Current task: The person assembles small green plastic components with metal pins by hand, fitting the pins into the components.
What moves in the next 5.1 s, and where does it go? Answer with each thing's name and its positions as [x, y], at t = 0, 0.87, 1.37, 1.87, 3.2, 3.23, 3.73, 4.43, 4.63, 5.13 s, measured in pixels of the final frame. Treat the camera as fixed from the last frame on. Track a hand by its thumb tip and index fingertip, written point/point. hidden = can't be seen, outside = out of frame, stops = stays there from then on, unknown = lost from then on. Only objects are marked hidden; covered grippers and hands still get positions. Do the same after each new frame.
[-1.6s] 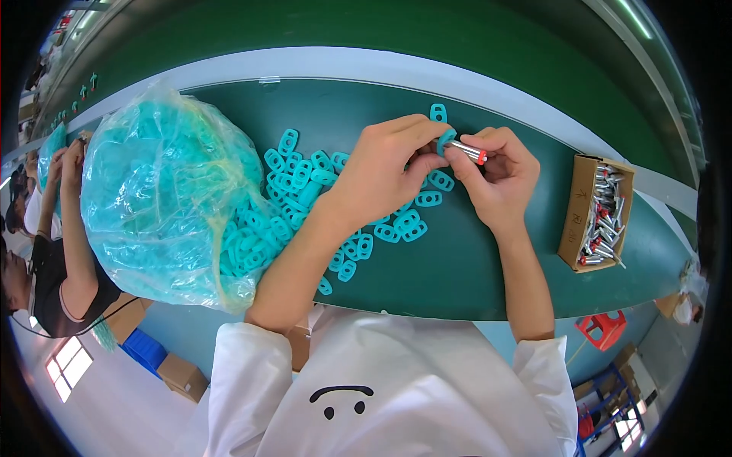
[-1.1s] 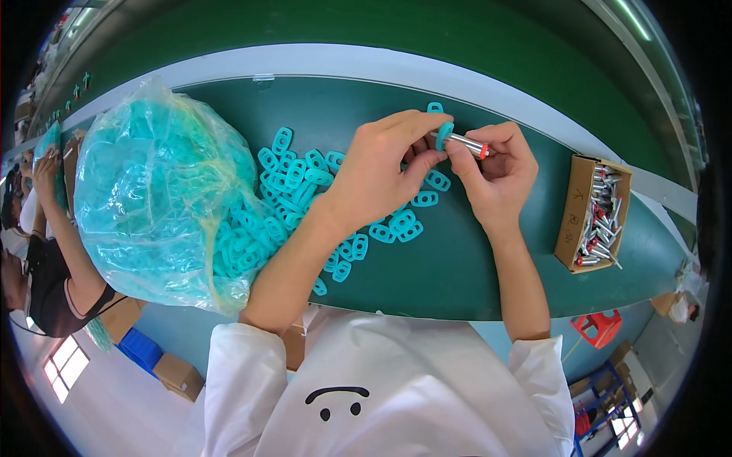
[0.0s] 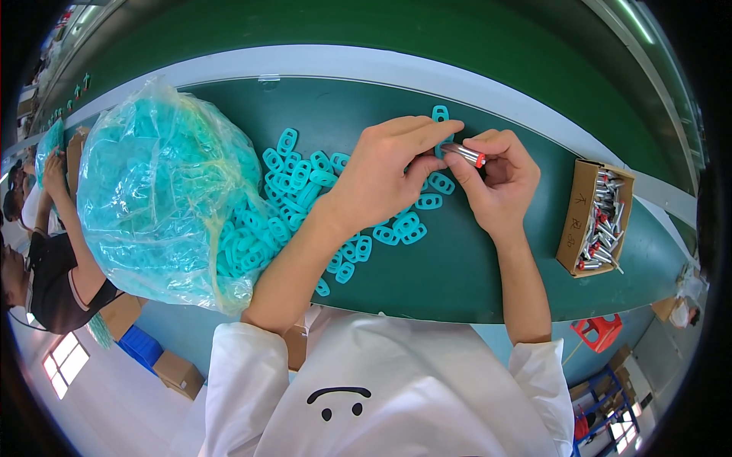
left hand: [431, 160]/[462, 125] [431, 163]/[464, 124] [430, 163]/[461, 124] [435, 166]/[462, 123] [443, 167]/[465, 125] [443, 168]/[465, 126] [446, 167]/[468, 126] [429, 156]/[461, 122] [433, 158]/[463, 123] [426, 159]/[462, 127]

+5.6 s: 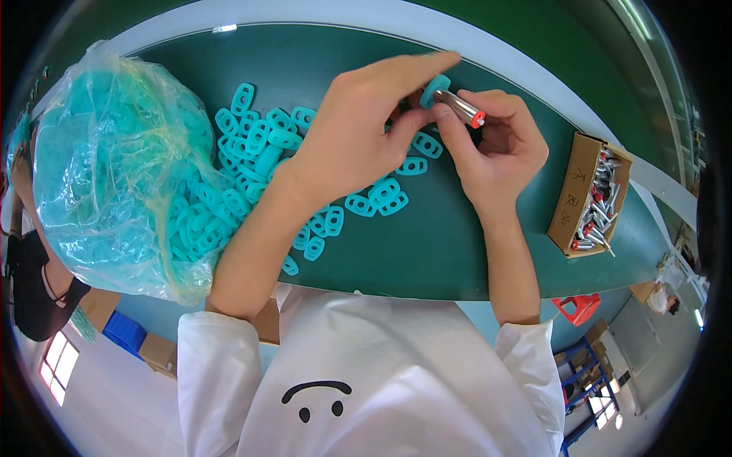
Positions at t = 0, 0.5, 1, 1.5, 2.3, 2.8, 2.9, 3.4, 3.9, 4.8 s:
teal oval plastic component: [435, 91] [420, 93] [425, 90] [431, 90] [417, 82] [426, 87] [427, 86] [424, 90] [431, 85] [435, 85]
metal pin with red cap: [461, 107] [454, 113] [452, 116] [458, 118] [445, 111] [448, 110] [447, 109] [442, 117] [446, 107] [454, 110]
left hand: [421, 113]/[457, 65] [412, 107]/[449, 77] [403, 104]/[441, 73] [411, 97]/[443, 74] [401, 95]/[425, 69] [405, 97]/[429, 69] [406, 95]/[429, 65] [405, 95]/[424, 83] [414, 92]/[431, 77] [417, 91]/[429, 72]
right hand: [440, 113]/[459, 95] [434, 115]/[457, 107] [434, 117]/[455, 110] [433, 115]/[458, 109] [428, 113]/[447, 108] [429, 110]/[448, 105] [430, 109]/[449, 102] [424, 115]/[443, 107] [429, 111]/[451, 98] [439, 103]/[464, 103]

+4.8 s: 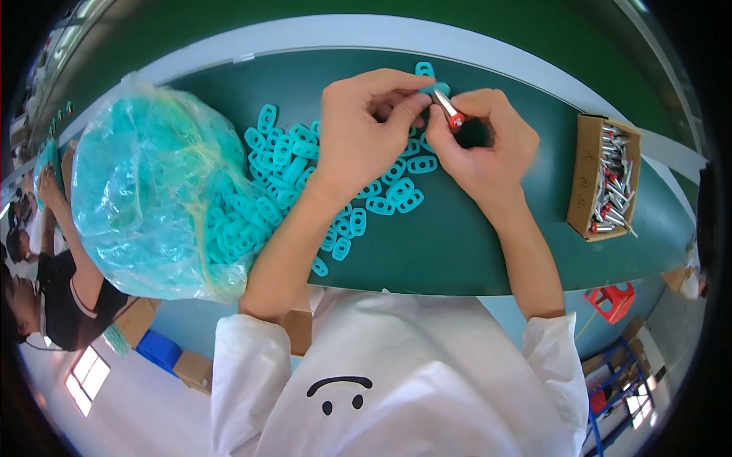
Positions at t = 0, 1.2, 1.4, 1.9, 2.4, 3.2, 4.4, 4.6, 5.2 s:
teal oval plastic component: [437, 90] outside stops
metal pin with red cap: [450, 109] outside stops
teal oval plastic component: hidden [430, 120] [423, 121] [432, 117] [439, 101] [444, 106] [430, 88] stops
metal pin with red cap: hidden hidden hidden [637, 148] [471, 130] [461, 124] [447, 100] [439, 107] [447, 102]
left hand: [417, 97]/[426, 79] [415, 138]/[431, 124] [407, 139]/[421, 125] [419, 122]/[433, 107] [433, 114]/[430, 92] [426, 119]/[437, 106] [418, 101]/[423, 84] stops
right hand: [438, 105]/[458, 101] [597, 174]/[602, 164] [598, 162]/[598, 156] [624, 147]/[618, 136] [469, 146]/[480, 134] [456, 131]/[462, 120] [434, 109]/[451, 101] [440, 113]/[451, 101] [442, 113]/[457, 101]

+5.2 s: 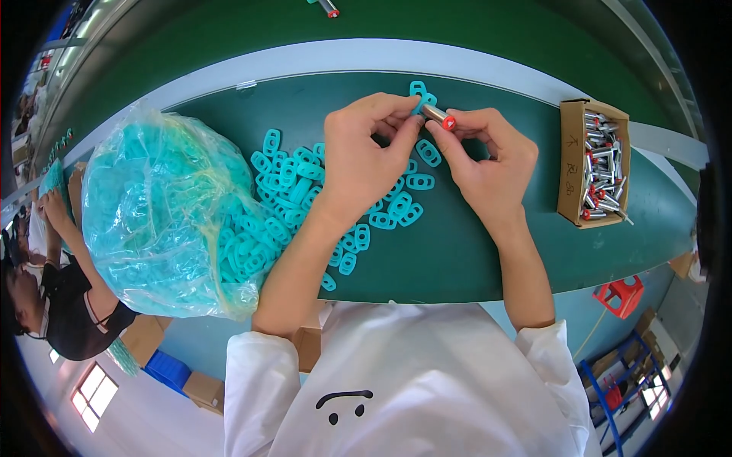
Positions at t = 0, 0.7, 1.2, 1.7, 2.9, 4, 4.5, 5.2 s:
teal oval plastic component: [422, 104] [439, 115] [430, 109] [428, 108] [413, 3] stops
metal pin with red cap: [439, 117] [455, 117] [445, 124] [441, 125] [429, 13] stops
teal oval plastic component: [417, 91] [417, 91] [417, 91] [417, 91] [424, 109] [419, 107] [418, 101] [411, 94]
metal pin with red cap: hidden hidden hidden hidden hidden [594, 120] [452, 95] [449, 104]
left hand: [414, 121]/[417, 101] [427, 130]/[430, 111] [420, 124]/[424, 105] [414, 123]/[421, 104] [418, 120]/[427, 86] [406, 118]/[414, 100] [409, 108]/[411, 95] [404, 108]/[400, 85]
right hand: [436, 127]/[449, 115] [438, 122]/[454, 122] [433, 130]/[450, 131] [432, 133]/[447, 131] [607, 154]/[607, 135] [583, 131]/[593, 122] [446, 110]/[447, 100] [442, 113]/[445, 93]

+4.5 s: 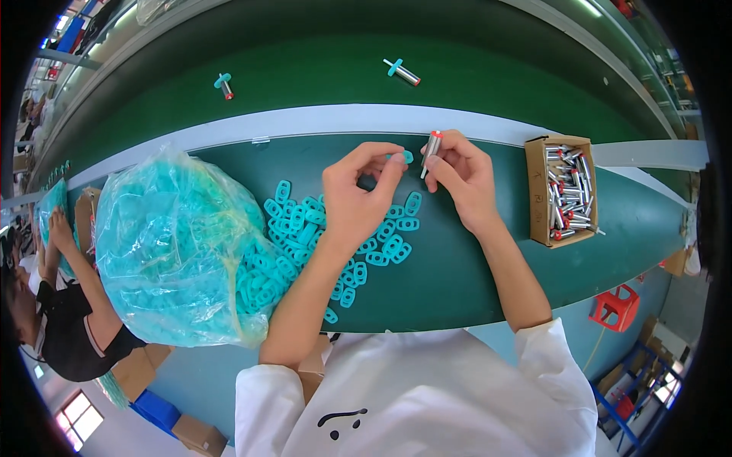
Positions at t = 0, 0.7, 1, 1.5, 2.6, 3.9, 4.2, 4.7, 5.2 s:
metal pin with red cap: [431, 150] [429, 157] [430, 160] [430, 166] [429, 163] [430, 160] [430, 161] [433, 170] [429, 174]
right hand: [426, 163]/[427, 154] [424, 165]/[425, 148] [427, 169]/[433, 152] [428, 171]/[435, 160] [425, 171]/[433, 158] [426, 166]/[433, 156] [428, 165]/[434, 152] [428, 176]/[436, 166] [424, 184]/[434, 174]

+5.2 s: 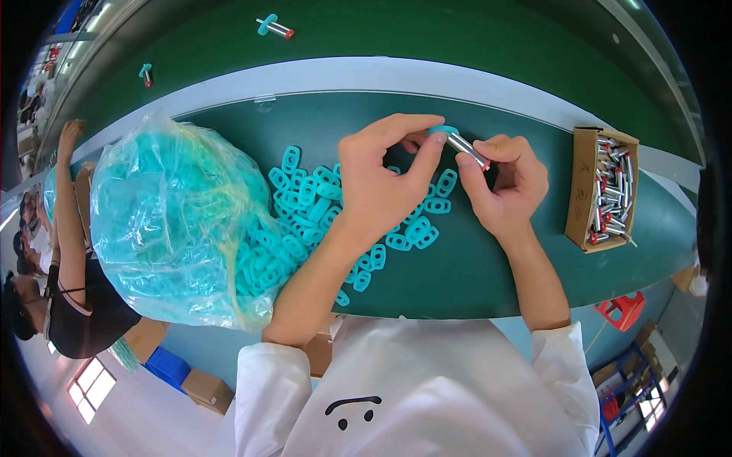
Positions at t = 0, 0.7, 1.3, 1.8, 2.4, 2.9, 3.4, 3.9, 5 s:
metal pin with red cap: [468, 150] [473, 141] [484, 145] [486, 147] [483, 144] [481, 141] [481, 140] [480, 140] [475, 137]
right hand: [461, 160]/[475, 151] [469, 150]/[481, 131] [486, 147]/[495, 134] [481, 151]/[513, 149] [478, 147]/[509, 148] [488, 142]/[509, 149] [485, 140]/[508, 147] [485, 141]/[508, 152] [485, 137]/[501, 151]

